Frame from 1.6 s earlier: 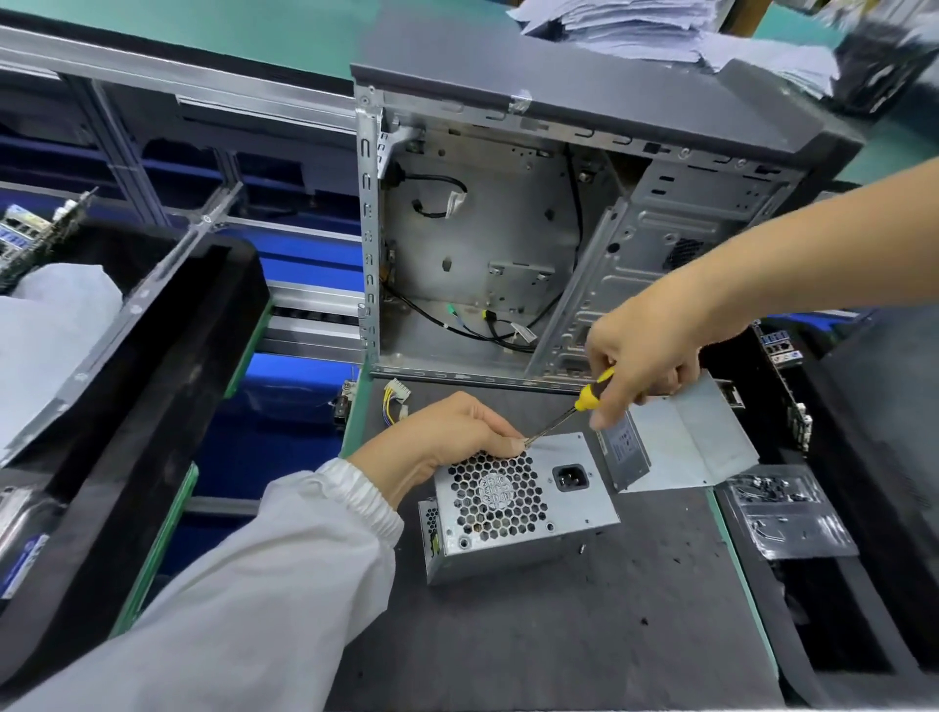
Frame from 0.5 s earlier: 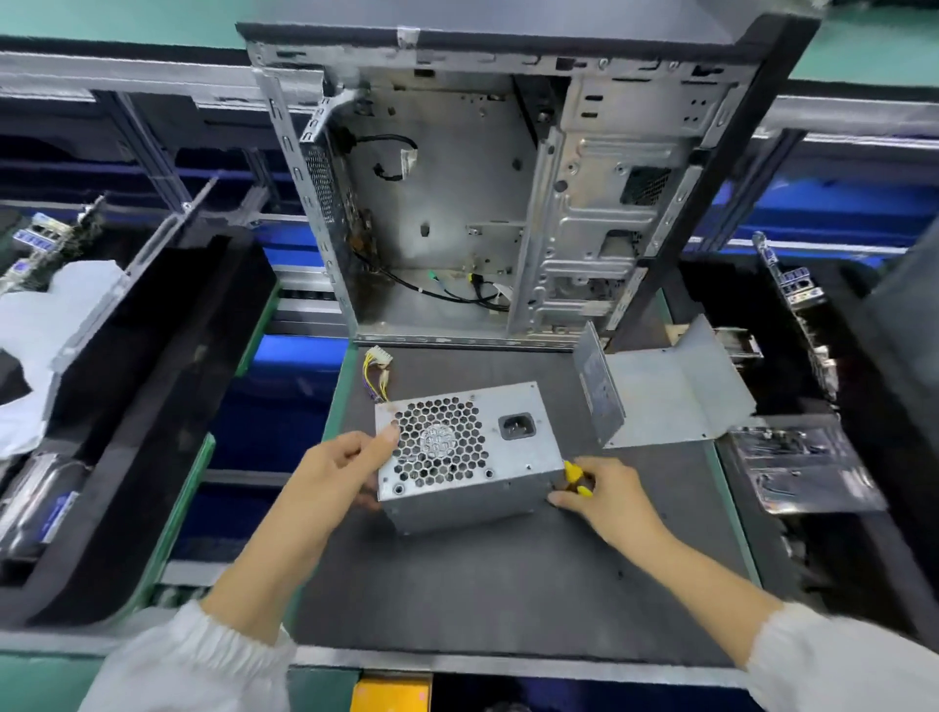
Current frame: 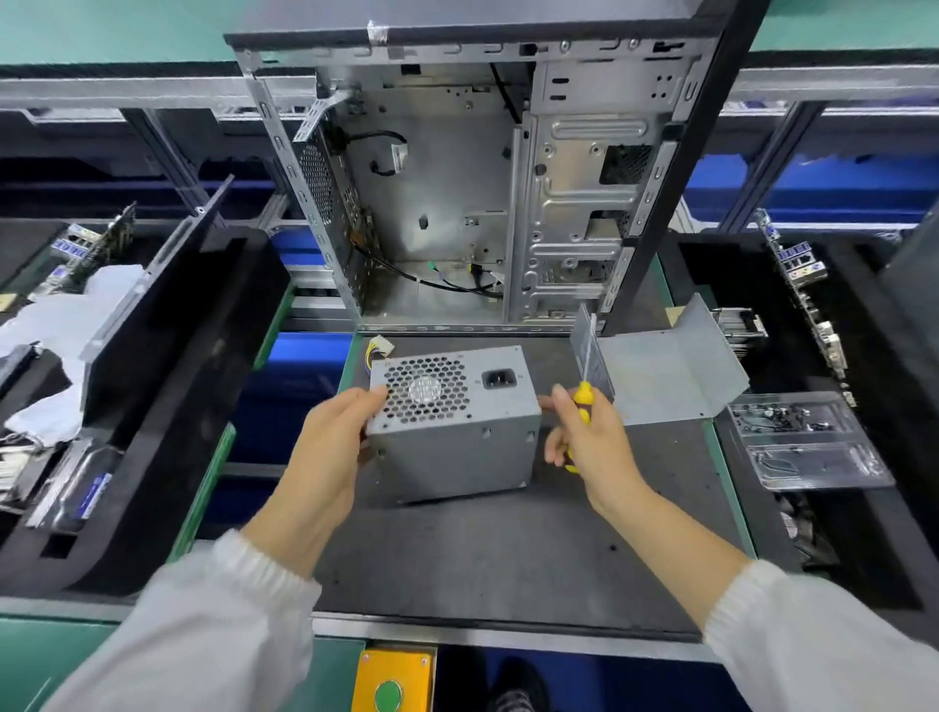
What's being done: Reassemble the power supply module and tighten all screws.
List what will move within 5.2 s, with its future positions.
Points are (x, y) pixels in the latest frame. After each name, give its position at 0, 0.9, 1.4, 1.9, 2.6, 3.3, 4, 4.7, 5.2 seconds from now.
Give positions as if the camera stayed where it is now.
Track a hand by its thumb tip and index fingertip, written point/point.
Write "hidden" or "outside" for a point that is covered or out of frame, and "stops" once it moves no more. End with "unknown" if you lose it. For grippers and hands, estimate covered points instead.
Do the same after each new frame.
grey power supply unit with fan grille and wires: (455, 423) (502, 403) (490, 465) (461, 467) (473, 456) (483, 456) (471, 484) stops
yellow and black screwdriver: (584, 395) (597, 362) (601, 449) (471, 437) (434, 538) (455, 539) (483, 469) (468, 468) (460, 464)
left hand: (387, 391)/(394, 413) (432, 378)/(448, 390) (417, 457)/(433, 499) (411, 457)/(429, 489) (412, 475)/(419, 509) (410, 513)/(431, 511) (418, 514)/(422, 520) (419, 511)/(416, 523) (422, 511)/(413, 521)
right hand: (554, 388)/(553, 407) (572, 362)/(579, 385) (576, 451)/(579, 479) (439, 454)/(450, 469) (435, 485)/(423, 500) (423, 527)/(408, 517) (470, 479)/(471, 462) (447, 473)/(450, 454) (441, 465)/(447, 451)

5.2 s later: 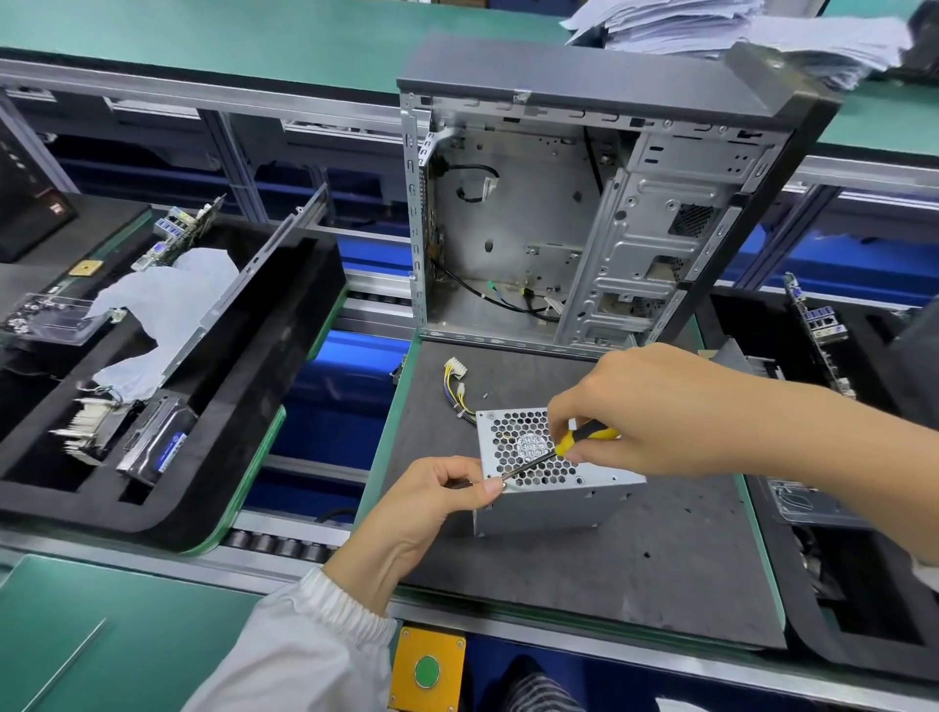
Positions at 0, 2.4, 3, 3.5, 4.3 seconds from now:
yellow and black screwdriver: (565, 443) (539, 441) (518, 467) (510, 457) (523, 451)
left hand: (505, 489)/(497, 497) (504, 482)/(493, 500) (500, 465)/(506, 479) (502, 462)/(505, 477) (500, 460)/(501, 492)
right hand: (552, 442)/(552, 433) (532, 435)/(559, 439) (589, 433)/(585, 447) (574, 405)/(553, 412) (586, 412)/(567, 413)

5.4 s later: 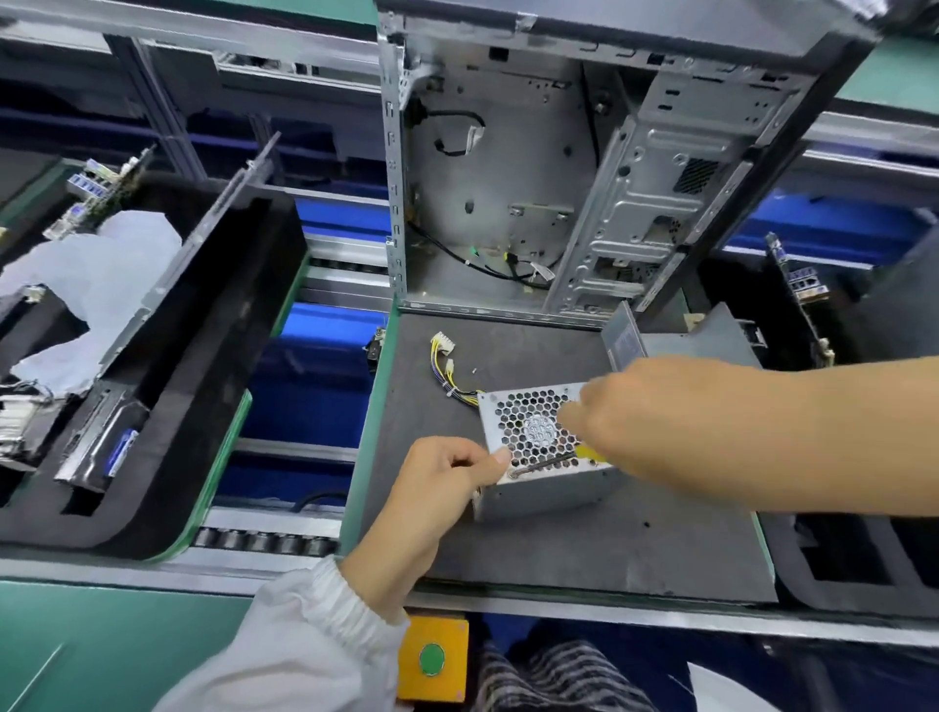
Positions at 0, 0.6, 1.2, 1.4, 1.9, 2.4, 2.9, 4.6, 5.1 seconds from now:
grey power supply unit with fan grille and wires: (546, 448) (557, 449) (561, 449) (561, 449) (561, 449) (556, 455) (557, 450) (566, 455) (568, 458)
yellow and black screwdriver: (584, 452) (618, 432) (607, 365) (622, 364) (609, 335) (623, 445) (601, 470) (660, 452) (651, 437)
left hand: (512, 449)/(493, 487) (498, 429)/(496, 475) (486, 375)/(474, 365) (489, 360)/(479, 360) (588, 356)/(596, 348) (560, 397)/(574, 387) (580, 478)/(588, 459) (605, 475)/(607, 463) (607, 462)/(599, 429)
right hand: (639, 449)/(634, 440) (599, 426)/(619, 468) (592, 350)/(586, 389) (602, 348)/(597, 380) (595, 346)/(610, 347) (609, 452)/(621, 454) (605, 480)/(603, 467) (729, 443)/(740, 410) unknown

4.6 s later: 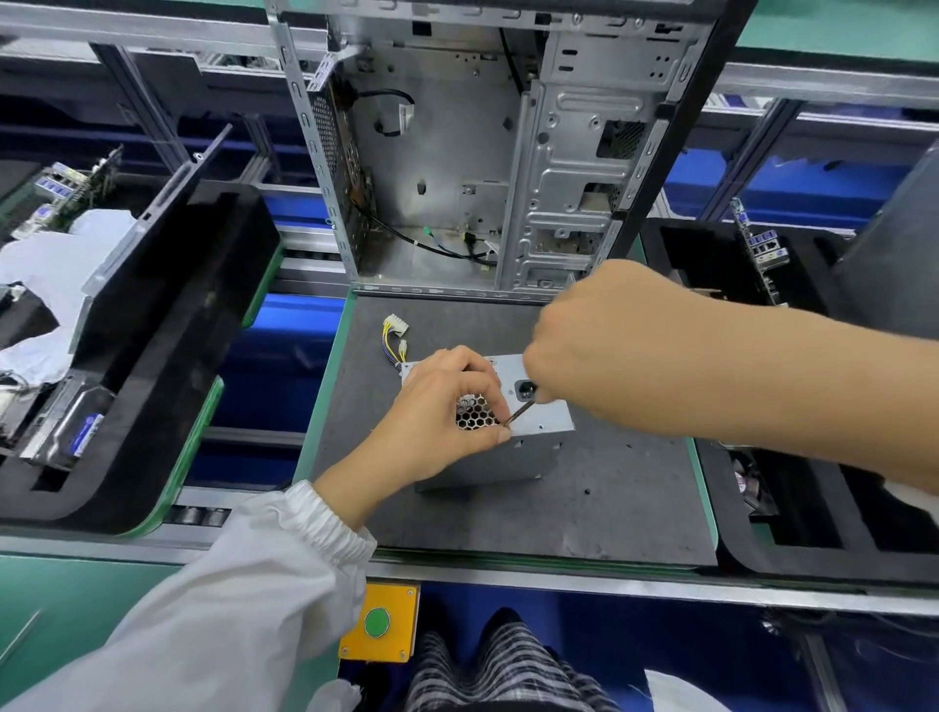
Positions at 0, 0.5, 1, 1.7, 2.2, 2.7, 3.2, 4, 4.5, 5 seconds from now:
grey power supply unit with fan grille and wires: (491, 421) (492, 424) (490, 423) (490, 422) (488, 424) (491, 424) (489, 421) (445, 410) (434, 429) (445, 455)
yellow and black screwdriver: (528, 404) (523, 390) (518, 378) (519, 371) (519, 371) (520, 360) (580, 374) (589, 465) (599, 451) (667, 370)
left hand: (514, 436)/(511, 423) (511, 422)/(506, 392) (516, 418)/(521, 412) (527, 415)/(519, 415) (521, 411)/(514, 411) (534, 416)/(502, 412) (507, 465)/(505, 338) (469, 474)/(448, 373) (462, 500)/(448, 460) (538, 358)/(546, 351)

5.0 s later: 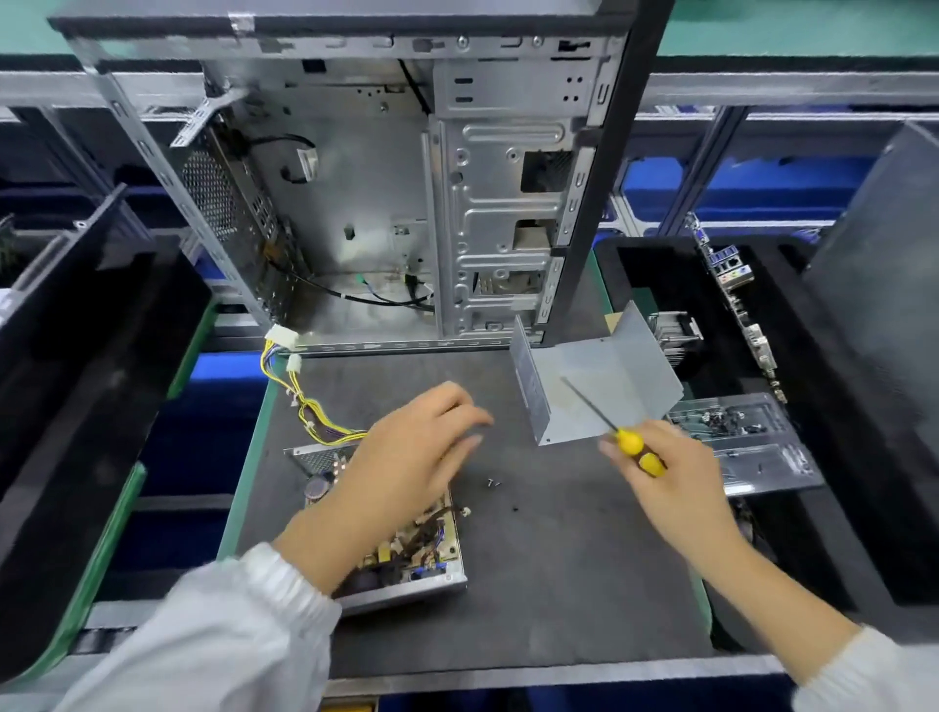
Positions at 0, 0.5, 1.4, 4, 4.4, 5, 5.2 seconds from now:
yellow and black screwdriver: (627, 440) (623, 530) (588, 518) stops
grey U-shaped metal cover: (594, 382) (608, 354) (380, 409) hidden hidden (314, 406) (303, 399)
left hand: (476, 434)/(487, 421) (575, 366)/(553, 366) (273, 396)/(325, 406) unknown
right hand: (601, 446)/(604, 456) (615, 547)/(642, 538) (443, 390)/(426, 384) (416, 466)/(446, 446) (410, 444)/(408, 421) (444, 412)/(444, 417) (445, 399)/(449, 420)

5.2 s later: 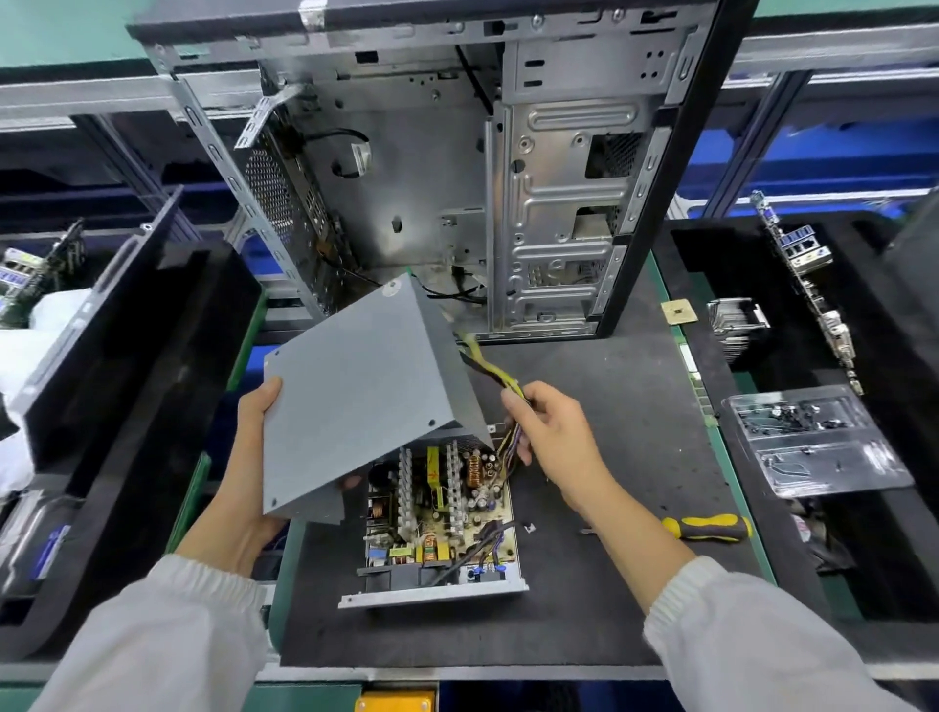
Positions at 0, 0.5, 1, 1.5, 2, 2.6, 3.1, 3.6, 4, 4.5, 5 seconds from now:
grey U-shaped metal cover: (367, 396) (369, 398) (372, 399) (383, 402) (385, 397) (388, 395) (386, 394) (388, 395) (378, 397) (440, 471) (432, 499)
left hand: (280, 375)/(336, 391) (282, 382)/(333, 387) (286, 383)/(333, 384) (298, 382)/(343, 382) (300, 380)/(344, 380) (300, 379)/(350, 380) (297, 379)/(347, 376) (299, 379)/(348, 379) (281, 382)/(335, 386) (349, 436)/(389, 446) (348, 452)/(384, 479)
right hand: (502, 394)/(507, 416) (509, 432)/(490, 426) (500, 416)/(491, 428) (474, 422)/(482, 427) (511, 533)/(507, 521) (505, 555)/(504, 550) (501, 545)/(507, 546) (510, 549)/(506, 554) (525, 558)/(504, 553) (497, 463)/(502, 432) (504, 504)/(500, 472)

